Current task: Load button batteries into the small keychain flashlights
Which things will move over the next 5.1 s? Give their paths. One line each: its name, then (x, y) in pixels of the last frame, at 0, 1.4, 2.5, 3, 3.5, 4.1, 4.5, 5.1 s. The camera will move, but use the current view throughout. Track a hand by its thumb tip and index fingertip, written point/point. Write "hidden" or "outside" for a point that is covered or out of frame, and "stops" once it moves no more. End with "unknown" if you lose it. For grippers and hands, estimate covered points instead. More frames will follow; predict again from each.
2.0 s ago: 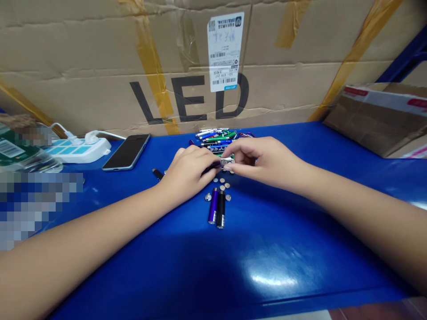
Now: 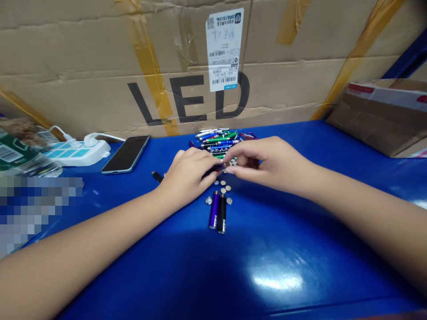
right hand: (231, 167)/(227, 164) (247, 153)/(245, 155) (227, 172)/(226, 170) (235, 154)/(234, 154) (230, 157)/(227, 165) (229, 158)/(231, 168) (234, 163)/(241, 170) (237, 161)/(235, 163)

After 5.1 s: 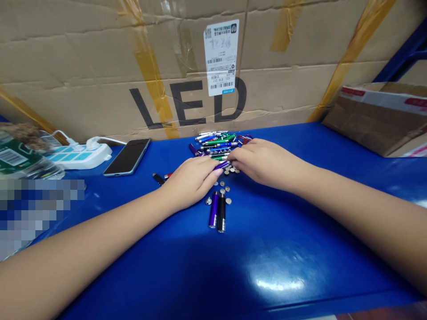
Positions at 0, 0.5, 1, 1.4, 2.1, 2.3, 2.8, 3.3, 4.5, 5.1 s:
left hand: (222, 169)/(224, 169) (221, 170)/(223, 167) (221, 169)/(223, 166) (222, 172)/(226, 165) (219, 169)/(224, 162) (220, 167)/(223, 161) (219, 170)/(223, 162) (220, 168)/(224, 160) (222, 173)/(224, 165) (222, 175)/(219, 169)
right hand: (236, 162)/(234, 164) (237, 164)/(240, 171) (233, 167)/(238, 169) (231, 172)/(243, 174) (227, 155)/(236, 177) (230, 160)/(236, 167) (231, 165)/(238, 176) (230, 166)/(237, 165) (237, 166)/(240, 170) (229, 167)/(240, 186)

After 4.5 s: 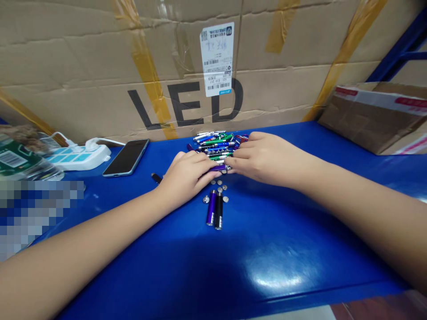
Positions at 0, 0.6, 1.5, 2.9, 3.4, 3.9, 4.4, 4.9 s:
right hand: (234, 165)/(237, 170) (225, 166)/(237, 185) (233, 167)/(240, 169) (233, 160)/(236, 164) (223, 167)/(233, 182) (230, 168)/(236, 169) (224, 167)/(230, 172) (254, 144)/(254, 143)

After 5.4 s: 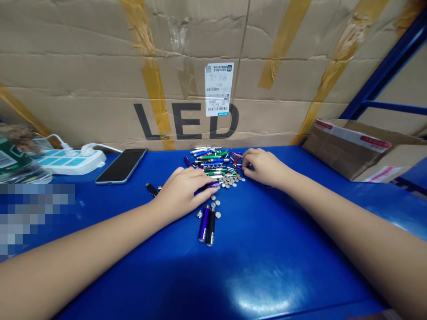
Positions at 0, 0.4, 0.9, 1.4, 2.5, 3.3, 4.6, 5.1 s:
purple keychain flashlight: (210, 185) (210, 187) (204, 184) (202, 179) (203, 180) (209, 182) hidden hidden
left hand: (216, 189)/(215, 186) (217, 190)/(216, 186) (214, 184)/(207, 190) (211, 179)/(204, 186) (210, 181)/(205, 189) (217, 184)/(211, 192) (201, 163)/(204, 157) (195, 175)/(189, 174)
right hand: (244, 168)/(245, 170) (247, 169)/(249, 170) (222, 184)/(223, 186) (220, 172)/(222, 178) (219, 186)/(222, 183) (221, 178)/(224, 181) (229, 162)/(233, 166) (237, 164)/(235, 166)

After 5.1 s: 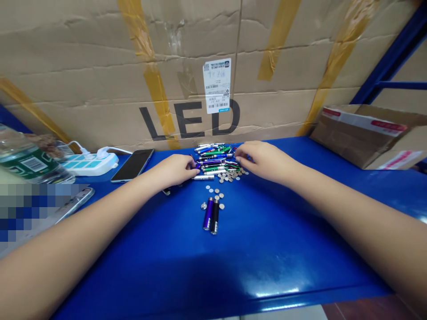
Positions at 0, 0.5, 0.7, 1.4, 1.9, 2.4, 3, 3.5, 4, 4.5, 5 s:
red keychain flashlight: hidden (182, 177) (189, 166) (213, 175) (210, 176) (210, 177) (211, 176) (210, 175) (209, 174) (204, 168) (207, 170)
left hand: (199, 171)/(194, 171) (185, 178)/(184, 178) (191, 162)/(189, 162) (219, 181)/(219, 174) (218, 181)/(220, 175) (219, 181)/(220, 176) (218, 181)/(220, 175) (218, 180)/(220, 174) (217, 177)/(219, 171) (211, 170)/(212, 164) (214, 172)/(214, 166)
right hand: (240, 158)/(238, 160) (235, 168)/(238, 172) (237, 172)/(240, 175) (234, 179)/(234, 182) (221, 173)/(222, 176) (226, 176)/(222, 178) (229, 179)/(229, 182) (226, 171)/(221, 172) (230, 173)/(221, 172) (229, 179)/(228, 182) (232, 180)/(229, 184)

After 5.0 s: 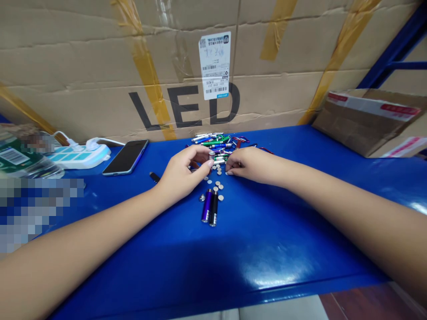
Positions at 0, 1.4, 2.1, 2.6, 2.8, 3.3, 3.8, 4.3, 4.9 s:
red keychain flashlight: (204, 158) (205, 158) (208, 161) (208, 162) (208, 162) (209, 159) (225, 156) (223, 163) (221, 165)
silver flashlight end cap: (202, 197) (202, 197) (202, 197) (202, 197) (202, 197) (202, 197) (209, 180) (215, 165) (215, 165)
blue-violet flashlight body: (207, 206) (207, 206) (207, 206) (207, 206) (207, 206) (207, 206) (207, 206) (215, 204) (215, 204)
black flashlight body: (213, 208) (213, 208) (213, 208) (213, 208) (213, 208) (213, 208) (214, 209) (223, 209) (223, 209)
left hand: (212, 162)/(212, 155) (212, 163)/(214, 156) (214, 165)/(215, 158) (215, 166)/(217, 160) (216, 165)/(217, 158) (217, 164)/(218, 159) (208, 197)/(199, 196) (217, 167)/(214, 166) (216, 165)/(212, 165)
right hand: (231, 171)/(228, 174) (228, 176)/(225, 175) (227, 183)/(223, 182) (223, 163)/(217, 159) (223, 165)/(216, 159) (215, 164)/(211, 159) (224, 162)/(220, 164) (224, 167)/(224, 169) (226, 168)/(223, 170)

